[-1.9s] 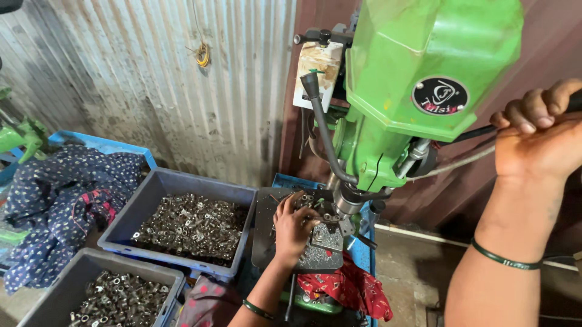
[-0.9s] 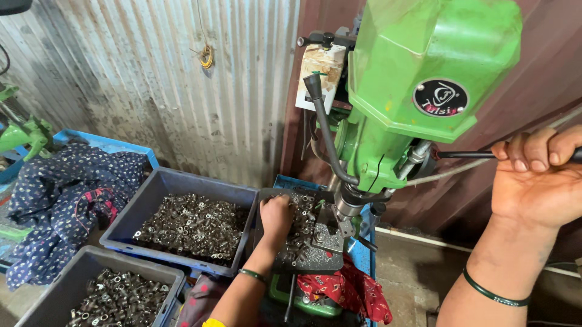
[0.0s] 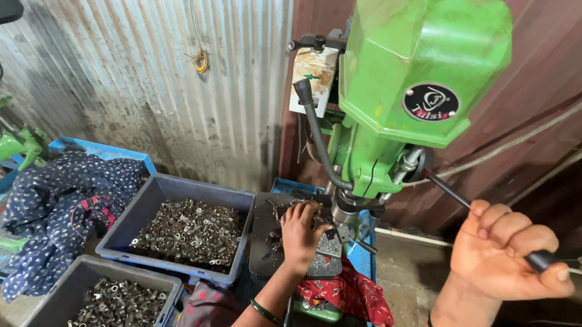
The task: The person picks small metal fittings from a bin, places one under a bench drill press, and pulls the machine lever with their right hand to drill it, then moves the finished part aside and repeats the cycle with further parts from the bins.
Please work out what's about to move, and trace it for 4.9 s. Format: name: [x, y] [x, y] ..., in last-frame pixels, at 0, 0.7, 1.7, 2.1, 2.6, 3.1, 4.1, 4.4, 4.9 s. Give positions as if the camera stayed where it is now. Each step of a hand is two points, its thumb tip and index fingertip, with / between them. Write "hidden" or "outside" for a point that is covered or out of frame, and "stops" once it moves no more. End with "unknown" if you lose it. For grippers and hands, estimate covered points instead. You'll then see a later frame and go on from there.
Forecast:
black drill press feed lever: [477, 211] [497, 135] [495, 151] [500, 179] [509, 148] [506, 168] [481, 217] [502, 139] [486, 210]
left hand: [330, 227]/[318, 206] [317, 218]/[312, 224] [325, 235]/[323, 225] [324, 235]/[326, 224] [323, 234]/[325, 225] [320, 236]/[323, 224] [321, 229]/[322, 222] stops
right hand: [576, 255]/[512, 247] outside/[553, 146] outside/[554, 165] outside/[538, 218] outside/[561, 170] outside/[568, 194] [566, 265]/[524, 265] outside/[571, 146] [568, 242]/[531, 251]

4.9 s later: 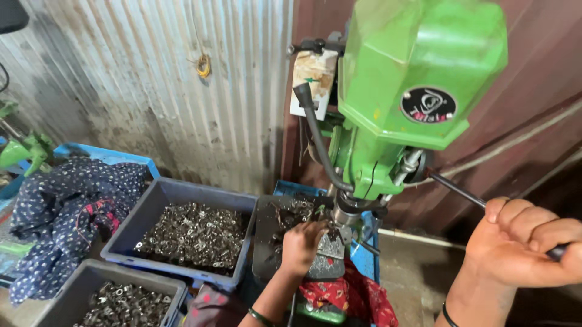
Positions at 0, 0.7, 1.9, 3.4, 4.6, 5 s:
black drill press feed lever: [486, 207] [500, 122] [504, 130] [506, 141] [503, 168] [501, 145]
left hand: [326, 231]/[324, 224] [269, 233]/[265, 225] [334, 236]/[325, 229] [320, 236]/[316, 231] [320, 232]/[317, 225] [255, 214]/[236, 205]
right hand: [569, 238]/[532, 248] [548, 96]/[541, 108] [575, 105]/[561, 122] [581, 120]/[566, 145] outside/[567, 192] [569, 120]/[565, 152]

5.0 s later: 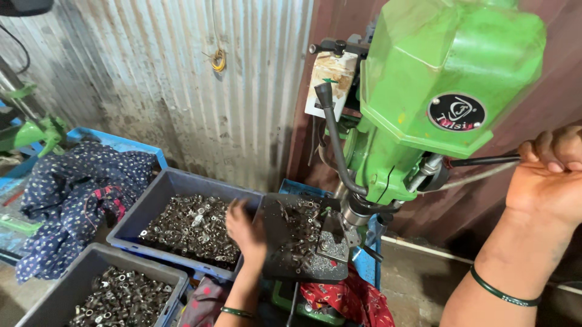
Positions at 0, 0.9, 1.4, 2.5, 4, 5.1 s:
black drill press feed lever: [518, 159] [513, 158] [511, 158] [494, 227] [496, 225] [519, 153]
small metal fitting: hidden hidden [321, 226] [333, 228] [335, 228] hidden
left hand: [262, 211]/[245, 200] [357, 241]/[367, 220] [327, 233]/[325, 216] [327, 231]/[319, 213] [335, 233]/[332, 225] [286, 253]/[283, 239]

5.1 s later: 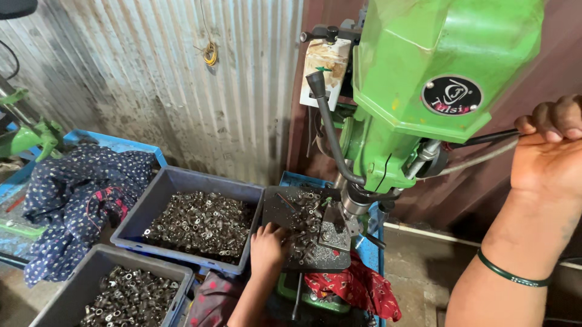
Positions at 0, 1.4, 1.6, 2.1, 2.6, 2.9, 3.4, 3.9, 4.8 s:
black drill press feed lever: [517, 134] [525, 156] [498, 210] [504, 193] [523, 141] [523, 140] [497, 209] [511, 188] [503, 217]
small metal fitting: hidden [339, 221] [338, 220] [336, 218] [326, 226] [335, 223] [339, 219] stops
left hand: [290, 243]/[286, 230] [336, 224]/[334, 217] [335, 222]/[334, 215] [332, 216]/[330, 212] [326, 228]/[323, 220] [331, 229]/[329, 220] [334, 222]/[329, 212] [330, 222]/[326, 209] [322, 224]/[323, 208]
right hand: [581, 114]/[573, 147] outside outside/[539, 258] outside/[561, 224] outside/[581, 151] outside outside/[535, 254] outside/[561, 218] [580, 274]/[539, 266]

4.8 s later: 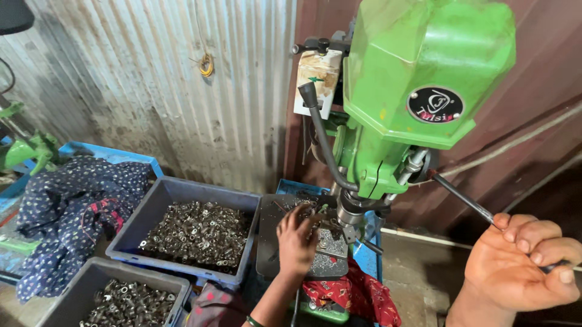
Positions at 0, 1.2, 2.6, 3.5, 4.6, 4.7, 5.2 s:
black drill press feed lever: [491, 219] [515, 138] [488, 211] [507, 175] [503, 178] [507, 146] [509, 138]
left hand: [318, 231]/[318, 214] [305, 200]/[304, 195] [327, 226]/[326, 222] [326, 234]/[324, 222] [323, 230]/[320, 219] [317, 231]/[314, 222] [297, 207]/[299, 195]
right hand: [566, 273]/[528, 266] outside/[565, 134] outside/[533, 250] outside/[550, 204] outside/[552, 201] outside/[564, 159] outside/[562, 137]

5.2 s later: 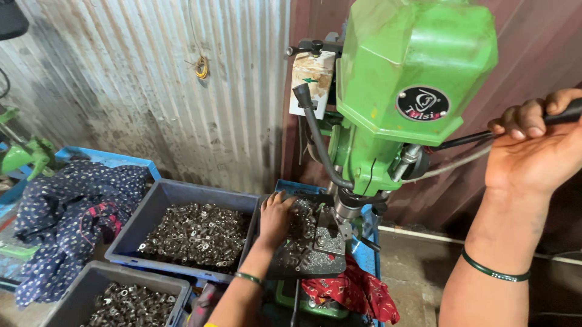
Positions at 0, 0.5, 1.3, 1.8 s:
black drill press feed lever: [497, 133] [496, 138] [477, 205] [485, 189]
small metal fitting: hidden [312, 222] [332, 223] [329, 221]
left hand: [295, 205]/[297, 193] [315, 231]/[312, 217] [334, 232]/[326, 222] [324, 225]/[322, 221]
right hand: outside/[545, 131] outside/[547, 142] [557, 256]/[511, 252] outside/[526, 220]

